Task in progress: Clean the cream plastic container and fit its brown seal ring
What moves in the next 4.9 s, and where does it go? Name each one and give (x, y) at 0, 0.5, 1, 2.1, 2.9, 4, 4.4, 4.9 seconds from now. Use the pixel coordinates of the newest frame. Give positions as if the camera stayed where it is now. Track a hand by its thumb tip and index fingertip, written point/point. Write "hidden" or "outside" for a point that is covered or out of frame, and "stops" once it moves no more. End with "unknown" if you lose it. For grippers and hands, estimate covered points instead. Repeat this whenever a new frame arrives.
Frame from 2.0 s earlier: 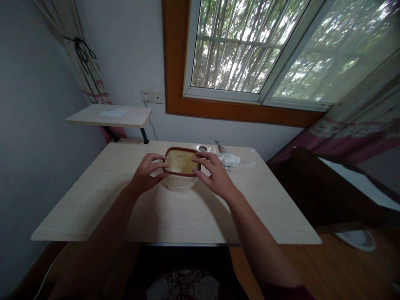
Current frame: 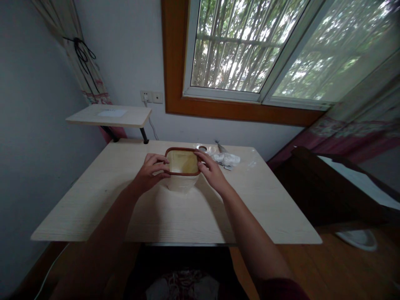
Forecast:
brown seal ring: (182, 162) (188, 160) (183, 157) (177, 147) (171, 143) (187, 151) (187, 155) (187, 159)
left hand: (171, 175)/(170, 172) (177, 174)/(176, 172) (171, 170)/(171, 167) (164, 159)/(165, 157) (154, 153)/(156, 151) (167, 148)/(171, 149) (163, 148)/(168, 143) (173, 156)/(177, 150)
right hand: (199, 163)/(193, 153) (203, 160)/(198, 150) (215, 159)/(210, 152) (215, 170)/(211, 167) (215, 170)/(210, 167) (211, 156)/(204, 153) (203, 168)/(198, 165) (199, 176)/(197, 170)

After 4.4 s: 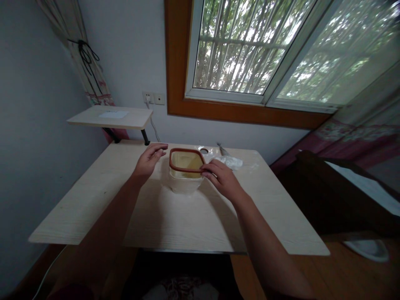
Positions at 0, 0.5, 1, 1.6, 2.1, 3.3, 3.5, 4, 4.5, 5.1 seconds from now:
left hand: (162, 152)/(168, 147) (173, 161)/(177, 154) (173, 161)/(177, 154) (172, 160)/(177, 154) (172, 161)/(176, 154) (169, 164)/(169, 151) (173, 174)/(168, 152) (175, 180)/(172, 154) (177, 168)/(176, 149) (182, 172)/(183, 160)
right hand: (203, 174)/(199, 170) (199, 181)/(197, 175) (204, 167)/(201, 152) (202, 169)/(199, 155) (201, 170)/(199, 156) (202, 174)/(204, 155) (198, 181)/(202, 156) (198, 184)/(202, 156) (194, 172)/(196, 150) (187, 176)/(183, 161)

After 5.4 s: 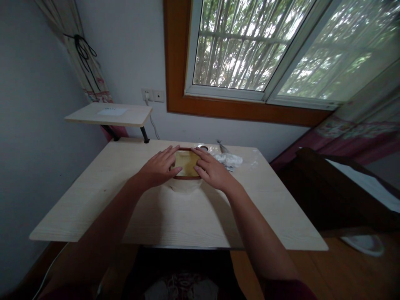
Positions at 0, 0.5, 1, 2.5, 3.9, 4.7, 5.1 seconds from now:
left hand: (180, 170)/(176, 168) (179, 169)/(177, 167) (173, 160)/(170, 161) (173, 163)/(170, 164) (172, 176)/(169, 177) (195, 196)/(192, 183) (190, 194)/(183, 186)
right hand: (194, 169)/(191, 171) (199, 168)/(194, 170) (201, 164)/(198, 158) (199, 170)/(201, 171) (199, 174)/(203, 172) stops

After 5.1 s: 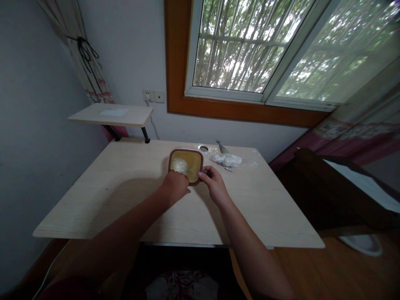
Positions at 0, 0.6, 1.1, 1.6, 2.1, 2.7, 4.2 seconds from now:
cream plastic container: (186, 167) (188, 166) (190, 166) (195, 170) (196, 172) (195, 170) (200, 172)
brown seal ring: (186, 167) (188, 166) (190, 166) (200, 172) (201, 173) (199, 173) (205, 175)
left hand: (190, 192)/(183, 185) (175, 164)/(172, 160) (179, 168)/(174, 169) (188, 176)/(183, 176) (190, 180)/(184, 180) (187, 180)/(183, 179) (192, 181)/(186, 180)
right hand: (198, 173)/(201, 172) (202, 171)/(204, 170) (207, 169)/(209, 166) (195, 178)/(191, 171) (196, 167)/(192, 167) (190, 175)/(183, 175) (196, 179)/(194, 174)

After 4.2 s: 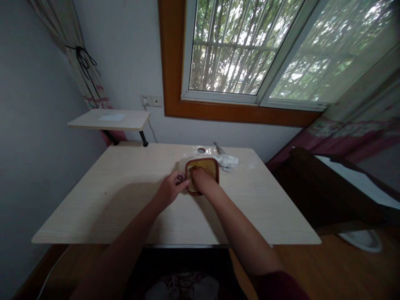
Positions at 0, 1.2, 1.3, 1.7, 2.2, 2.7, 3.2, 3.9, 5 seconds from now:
cream plastic container: (197, 173) (199, 174) (198, 174) (199, 174) (195, 173) (189, 170) (187, 173) stops
brown seal ring: (202, 176) (202, 177) (201, 178) (202, 177) (197, 173) (189, 170) (187, 171) (188, 166) (188, 165)
left hand: (189, 182)/(184, 181) (188, 180)/(184, 181) (188, 180)/(183, 180) (187, 179)/(183, 179) (184, 175)/(179, 177) (176, 172)/(172, 173) (173, 170)/(171, 172) (171, 165)/(168, 163) (174, 182)/(166, 162)
right hand: (194, 180)/(192, 175) (190, 181)/(190, 179) (190, 179)/(188, 176) (186, 185)/(187, 183) (206, 172)/(197, 168) (202, 184)/(200, 173) (196, 193)/(197, 162) (194, 185)/(196, 162) (197, 183)/(197, 166)

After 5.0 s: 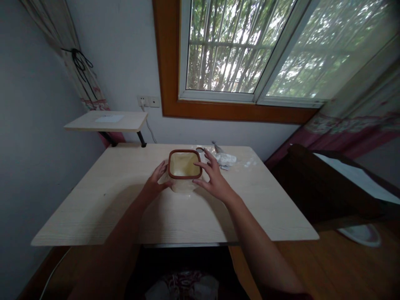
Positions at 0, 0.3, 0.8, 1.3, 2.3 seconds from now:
cream plastic container: (184, 172) (184, 172) (210, 164) (229, 166) (237, 166)
brown seal ring: (185, 164) (185, 164) (213, 157) (232, 158) (242, 159)
left hand: (171, 182)/(164, 162) (156, 173)/(159, 168) (156, 174)/(159, 175) (158, 176)/(160, 176) (159, 177)/(160, 177)
right hand: (194, 182)/(194, 165) (194, 180)/(191, 176) (222, 172)/(219, 169) (239, 173)/(238, 169) (254, 172)/(252, 168)

